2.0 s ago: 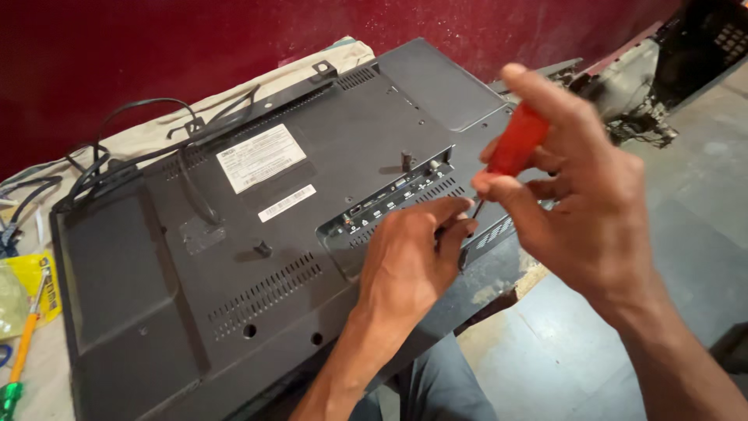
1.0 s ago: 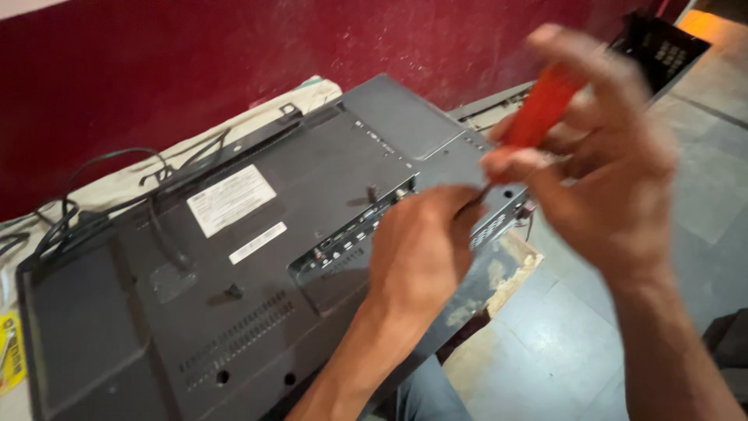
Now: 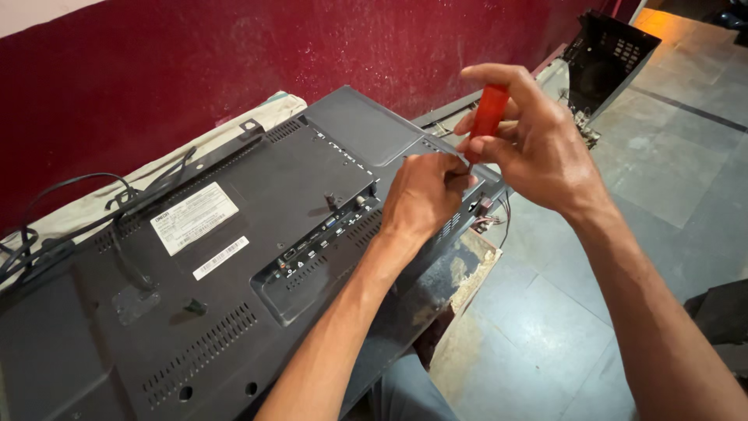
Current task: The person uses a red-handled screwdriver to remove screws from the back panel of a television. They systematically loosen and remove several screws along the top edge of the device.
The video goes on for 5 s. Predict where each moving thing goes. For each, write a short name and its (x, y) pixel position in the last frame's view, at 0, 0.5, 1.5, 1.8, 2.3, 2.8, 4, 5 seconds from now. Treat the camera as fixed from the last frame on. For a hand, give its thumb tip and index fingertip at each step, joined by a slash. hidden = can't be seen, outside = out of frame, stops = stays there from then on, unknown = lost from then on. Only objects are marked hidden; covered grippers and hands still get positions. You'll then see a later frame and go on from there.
red-handled screwdriver: (484, 124) (485, 122) (542, 86) (477, 91) (441, 95) (441, 97) (423, 98) (438, 49)
left hand: (471, 177)/(470, 170) (464, 173)/(470, 169) (417, 160)/(455, 128) (423, 156)/(450, 144) (423, 166)/(428, 162) (425, 163)/(432, 161) (427, 160)/(421, 160) (446, 151)/(454, 143)
right hand: (474, 141)/(469, 76) (467, 132)/(481, 69) (525, 104)/(559, 19) (462, 112)/(484, 28) (432, 115)/(436, 36) (421, 119)/(431, 41) (410, 100)/(411, 46) (430, 19)/outside

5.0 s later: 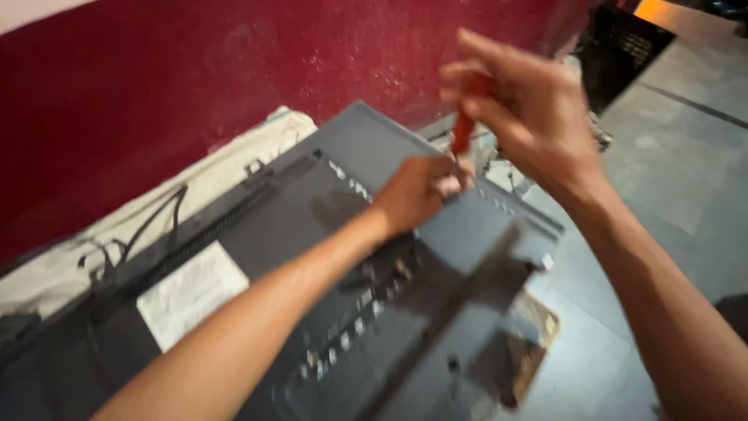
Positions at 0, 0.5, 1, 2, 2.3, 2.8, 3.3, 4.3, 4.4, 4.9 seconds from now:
red-handled screwdriver: (466, 123) (457, 135) (460, 198) (493, 220) (493, 220) (508, 215) (551, 191) (523, 186) (521, 184) (514, 186)
left hand: (462, 183)/(470, 177) (453, 194)/(449, 192) (441, 226)/(442, 220) (448, 255)/(450, 239) (449, 256)/(450, 239) (454, 249)/(451, 243) (459, 228)/(464, 221) (461, 247)/(489, 215) (456, 243)/(488, 214) (456, 242)/(487, 217)
right hand: (460, 100)/(468, 33) (450, 142)/(439, 74) (461, 191)/(489, 193) (497, 214)/(506, 218) (500, 222)/(501, 216) (521, 217)/(505, 215) (561, 190)/(547, 187) (532, 182)/(529, 186) (529, 181)/(528, 186) (522, 182)/(522, 187)

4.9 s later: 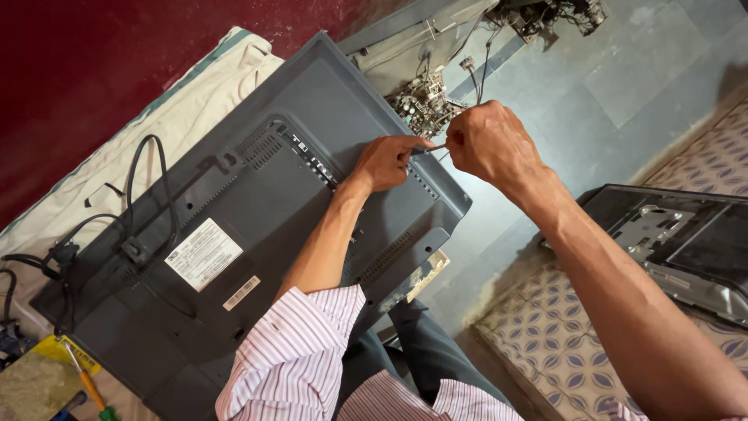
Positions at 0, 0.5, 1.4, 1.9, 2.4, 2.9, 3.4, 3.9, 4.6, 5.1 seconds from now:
red-handled screwdriver: (452, 141) (450, 142) (442, 150) (443, 149) (439, 153) (445, 152) (444, 146) (439, 150) (446, 147) (450, 142)
left hand: (398, 169)/(432, 146) (397, 171)/(430, 147) (398, 173)/(430, 142) (401, 168)/(426, 139) (409, 170)/(426, 146) (413, 168)/(426, 145) (411, 167)/(426, 144) (419, 164)/(429, 144) (427, 165)/(426, 148) (426, 165)/(425, 141)
right hand: (460, 140)/(460, 143) (457, 140)/(458, 141) (457, 156)/(463, 152) (454, 152)/(447, 149) (443, 143)/(463, 146) (446, 150)/(463, 155) (452, 147)/(449, 141) (441, 147)/(462, 148) (449, 146)/(465, 143) (468, 148)/(458, 147)

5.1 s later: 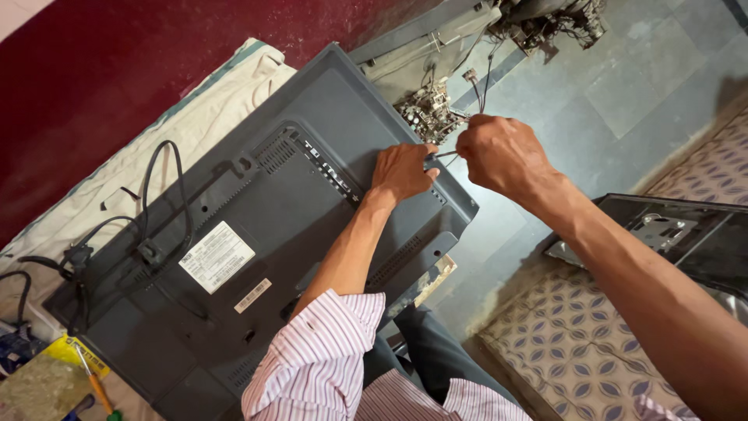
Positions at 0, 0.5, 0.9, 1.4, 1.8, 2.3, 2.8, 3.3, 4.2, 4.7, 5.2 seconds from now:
red-handled screwdriver: (460, 151) (469, 152) (470, 159) (471, 159) (465, 160) (457, 160) (456, 157) (456, 160) (478, 165) (522, 194) (548, 208)
left hand: (435, 173)/(434, 151) (437, 168)/(437, 157) (431, 171)/(435, 159) (428, 173)/(435, 160) (430, 169)/(435, 158) (440, 164)/(431, 156) (444, 160)/(443, 143) (442, 161)/(433, 156) (431, 165)/(431, 154) (424, 158)/(423, 159) (418, 131)/(423, 136)
right hand: (478, 156)/(468, 155) (483, 153)/(471, 155) (481, 161)/(473, 161) (478, 162)/(472, 162) (461, 161)/(476, 162) (466, 170)/(471, 168) (467, 166)/(459, 154) (466, 168)/(464, 162) (484, 168)/(479, 165) (523, 202)/(516, 191) (547, 216)/(539, 201)

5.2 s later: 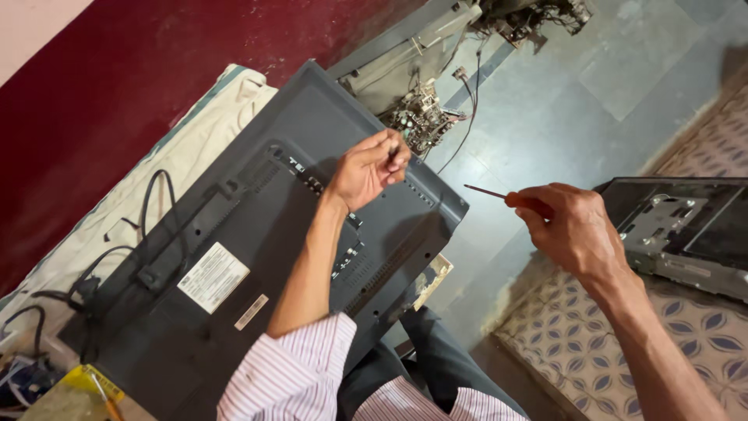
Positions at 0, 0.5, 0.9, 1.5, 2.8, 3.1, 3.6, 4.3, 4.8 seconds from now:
red-handled screwdriver: (520, 201) (503, 212) (489, 211) (490, 211) (494, 210) (493, 207) (490, 205) (479, 205) (476, 205)
left hand: (389, 141)/(394, 146) (452, 198)/(454, 187) (458, 210)/(467, 199) (454, 211)/(469, 200) (451, 211)/(468, 201) (445, 212)/(469, 197) (446, 208)/(469, 195) (442, 211)/(461, 210) (456, 206)/(457, 205)
right hand: (520, 209)/(512, 195) (505, 215)/(500, 205) (490, 215)/(487, 207) (493, 215)/(488, 208) (495, 212)/(492, 205) (496, 208)/(493, 202) (493, 206)/(490, 201) (478, 205)/(504, 219) (491, 211)/(499, 213)

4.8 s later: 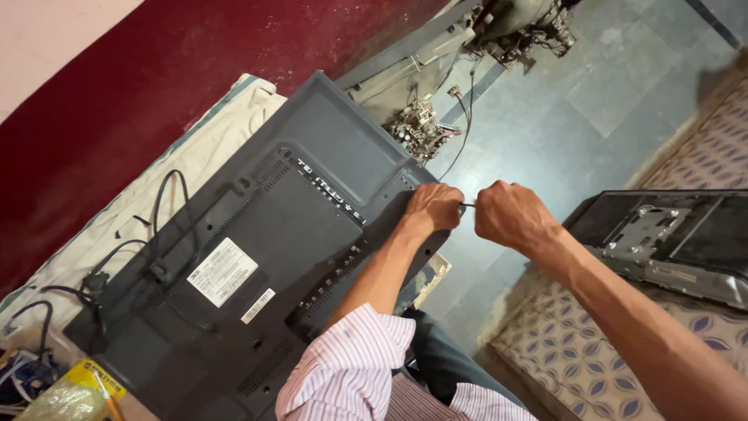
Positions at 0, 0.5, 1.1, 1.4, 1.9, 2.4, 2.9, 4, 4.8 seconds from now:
right hand: (489, 211)/(496, 214) (480, 212)/(471, 206) (476, 209)/(482, 215) (477, 212)/(484, 215) (471, 210)/(486, 221) (480, 213)/(474, 210) (477, 212)/(488, 215) (479, 218)/(494, 223) (480, 213)/(492, 221)

